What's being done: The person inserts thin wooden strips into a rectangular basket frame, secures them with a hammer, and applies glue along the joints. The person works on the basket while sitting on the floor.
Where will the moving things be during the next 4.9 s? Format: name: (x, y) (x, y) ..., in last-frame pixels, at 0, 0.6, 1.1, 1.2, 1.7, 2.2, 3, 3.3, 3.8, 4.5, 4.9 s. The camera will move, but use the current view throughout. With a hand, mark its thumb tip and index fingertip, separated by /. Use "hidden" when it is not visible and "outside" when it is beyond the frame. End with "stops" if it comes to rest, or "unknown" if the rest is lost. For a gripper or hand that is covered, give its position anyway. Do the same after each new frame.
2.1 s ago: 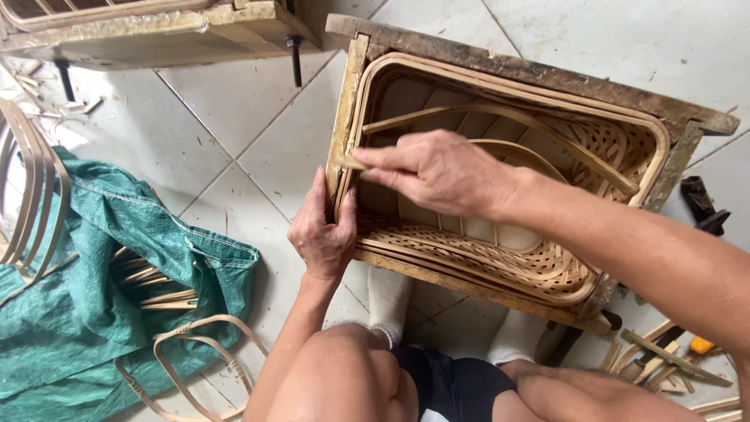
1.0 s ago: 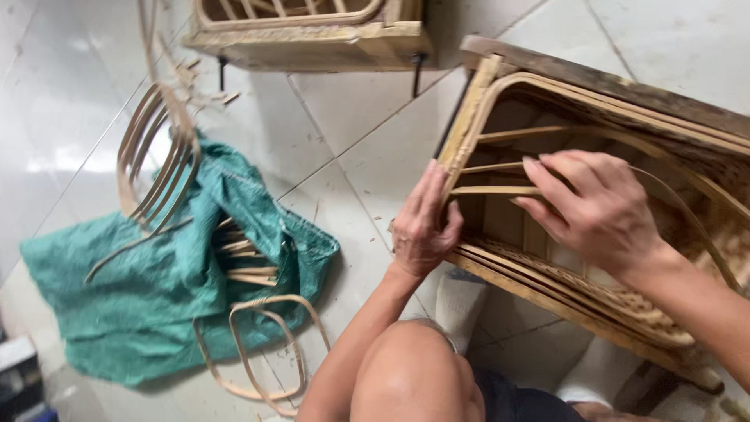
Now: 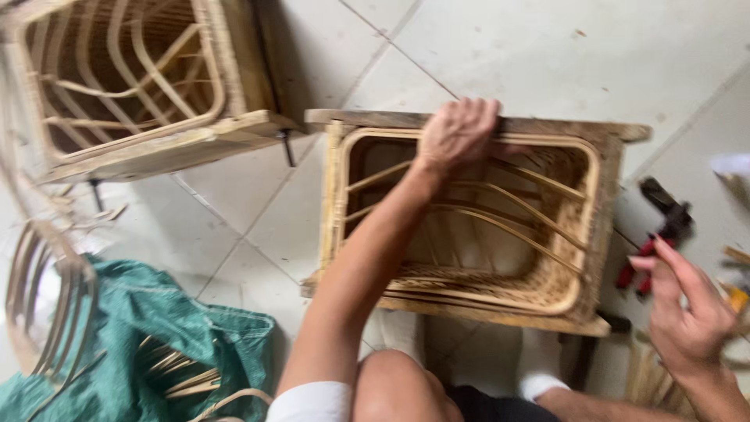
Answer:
wooden mold holding a woven basket: (469, 217) (445, 205) stops
dark hammer: (589, 346) (589, 346) (589, 346) (589, 346) (589, 346) (589, 346) (589, 346) (589, 346) (589, 346) (635, 354) (579, 344)
short bent bamboo strip: hidden hidden hidden hidden hidden (578, 205) (557, 215) (557, 218) (552, 209) stops
left hand: (509, 134)/(477, 110) (451, 331)/(471, 259) (408, 305)/(432, 270) (404, 296)/(438, 266) (443, 309)/(443, 282) (443, 307)/(459, 282) (449, 207)/(485, 185) (486, 146)/(535, 122) (494, 165)/(541, 121) (456, 307)/(495, 287) (454, 308)/(490, 287)
right hand: (657, 265)/(656, 246) (669, 387)/(688, 373) (692, 352)/(712, 353) (648, 346)/(656, 345) (739, 307)/(728, 299) (593, 153)/(597, 124) (541, 165)/(543, 139) (538, 163)/(540, 141) (610, 190)/(606, 182) (620, 370)/(626, 367) (600, 366)/(593, 328)

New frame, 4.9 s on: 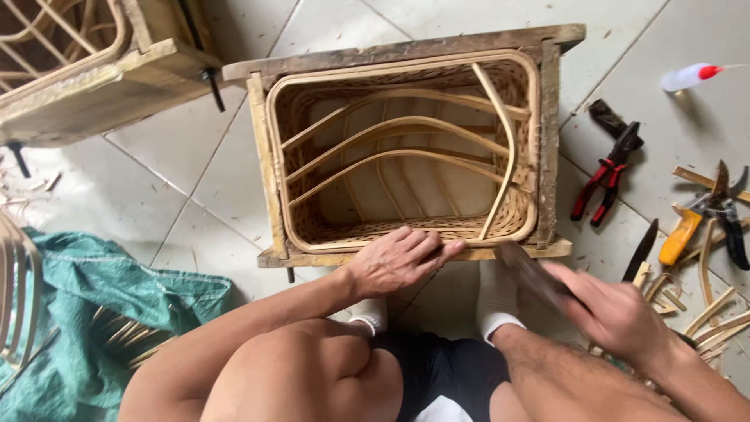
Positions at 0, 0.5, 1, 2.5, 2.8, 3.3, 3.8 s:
dark hammer: (548, 287) (574, 262) (552, 279) (287, 76) (255, 156) (271, 189) (640, 276)
left hand: (424, 266)/(458, 240) (424, 264)/(460, 241) (404, 265)/(391, 241) (287, 137)/(263, 123) (306, 225)/(265, 200) (306, 217)/(276, 196) (317, 255)/(321, 241)
right hand: (570, 306)/(562, 270) (584, 285)/(586, 261) (579, 300)/(573, 266) (314, 99)/(306, 71) (287, 173)/(270, 137) (300, 204)/(279, 170) (561, 258)/(561, 225)

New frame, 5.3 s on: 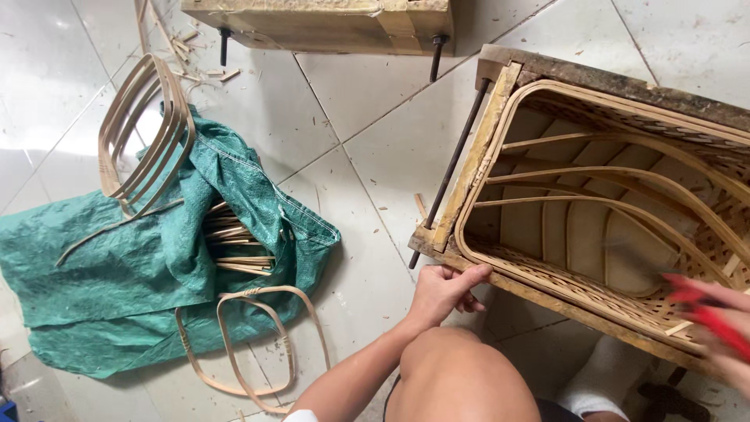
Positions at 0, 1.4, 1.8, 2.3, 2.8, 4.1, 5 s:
left hand: (485, 268)/(484, 285) (548, 314)/(539, 266) (516, 306)/(547, 271) (522, 305)/(551, 271) (548, 326)/(571, 284) (661, 159)/outside (501, 312)/(532, 269)

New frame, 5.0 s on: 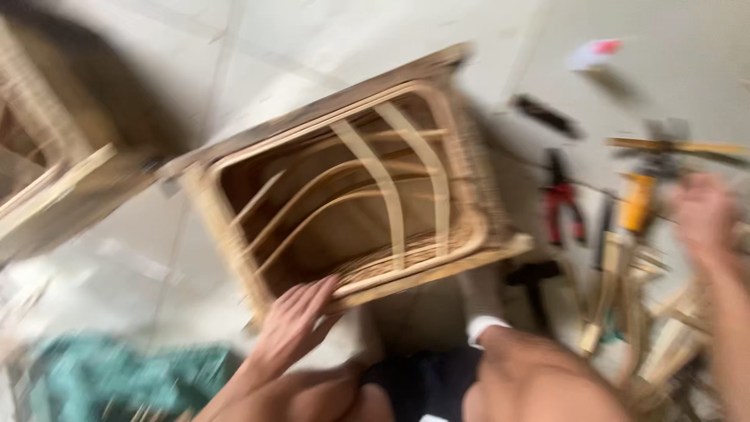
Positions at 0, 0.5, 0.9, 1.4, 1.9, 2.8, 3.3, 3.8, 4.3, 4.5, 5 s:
short bent bamboo strip: hidden (394, 181) (388, 184) (392, 200) (388, 164) stops
short bent bamboo strip: hidden hidden hidden hidden hidden (340, 166) (325, 188) (342, 206) (334, 193) stops
left hand: (345, 317)/(334, 273) (380, 299)/(369, 264) (358, 274)/(352, 241) (316, 140)/(337, 103) (305, 250)/(312, 219) (346, 299)/(331, 268) (344, 299)/(329, 272) (276, 143)/(294, 113) (277, 200)/(277, 172) (341, 295)/(337, 257) (351, 288)/(345, 254)
right hand: (608, 213)/(614, 205) (379, 124)/(370, 85) (359, 129)/(350, 100) (343, 140)/(340, 126) (658, 208)/(659, 190) (328, 115)/(319, 84) (308, 154)/(300, 126) (304, 163)/(298, 140) (537, 178)/(529, 158) (699, 229)/(697, 237) (638, 247)/(650, 240)

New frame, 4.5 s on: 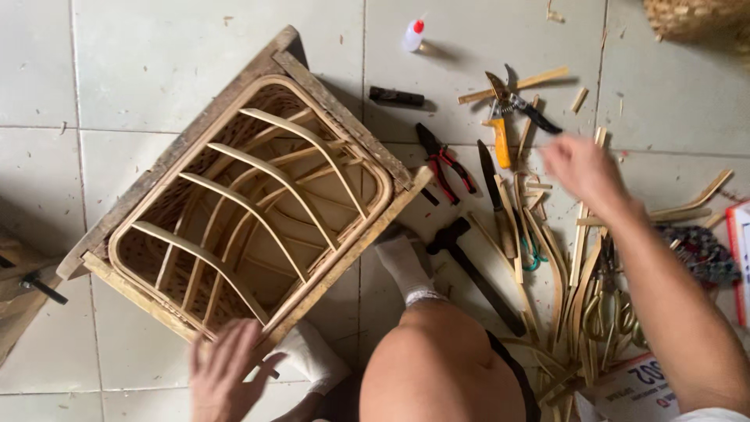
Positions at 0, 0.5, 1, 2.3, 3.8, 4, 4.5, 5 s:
dark hammer: (469, 265) (469, 265) hidden hidden (475, 188) (399, 257) (391, 228) (443, 197)
short bent bamboo strip: hidden hidden (251, 225) (242, 230) (214, 241) stops
left hand: (270, 349)/(244, 316) (277, 338)/(253, 309) (280, 339)/(251, 321) (143, 207)/(158, 173) (263, 350)/(266, 317) (264, 349)/(268, 318) (266, 352)/(266, 320) (263, 350)/(264, 314)
right hand: (533, 158)/(537, 165) (510, 189)/(516, 180) (210, 197)/(189, 172) (157, 210)/(146, 188) (458, 240)/(446, 212) (410, 269)/(380, 248) (396, 259)/(372, 237) (440, 215)/(432, 204)

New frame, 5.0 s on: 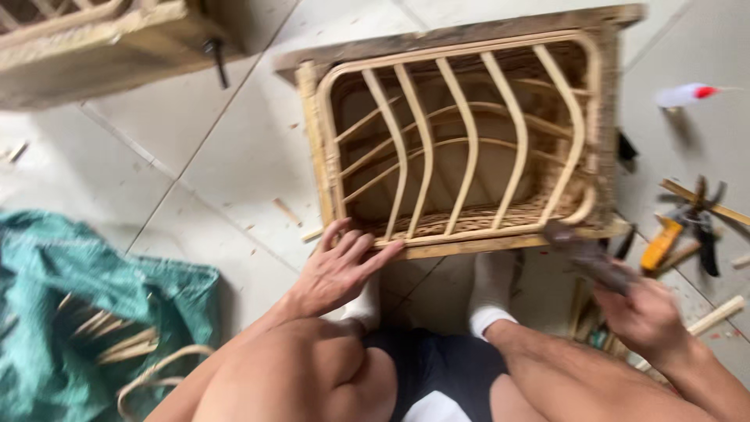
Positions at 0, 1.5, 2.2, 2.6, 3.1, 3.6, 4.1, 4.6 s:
wooden mold holding a woven basket: (459, 135) (440, 102) (463, 100) (461, 83) (457, 77) (465, 86) stops
dark hammer: (598, 265) (647, 59) (600, 213) (603, 174) (589, 131) (581, 212) (513, 241) (448, 237)
left hand: (365, 261)/(401, 238) (333, 146)/(303, 117) (373, 189)/(357, 147) (371, 194)/(354, 147) (370, 193)/(355, 150) (373, 192)/(363, 158) (366, 200)/(360, 166) (366, 198)/(355, 165)
right hand: (596, 280)/(597, 266) (623, 89)/(621, 91) (585, 229)/(577, 229) (593, 196)/(585, 198) (585, 155)/(580, 138) (581, 231)/(579, 227) (526, 262)/(520, 228) (469, 262)/(454, 222)

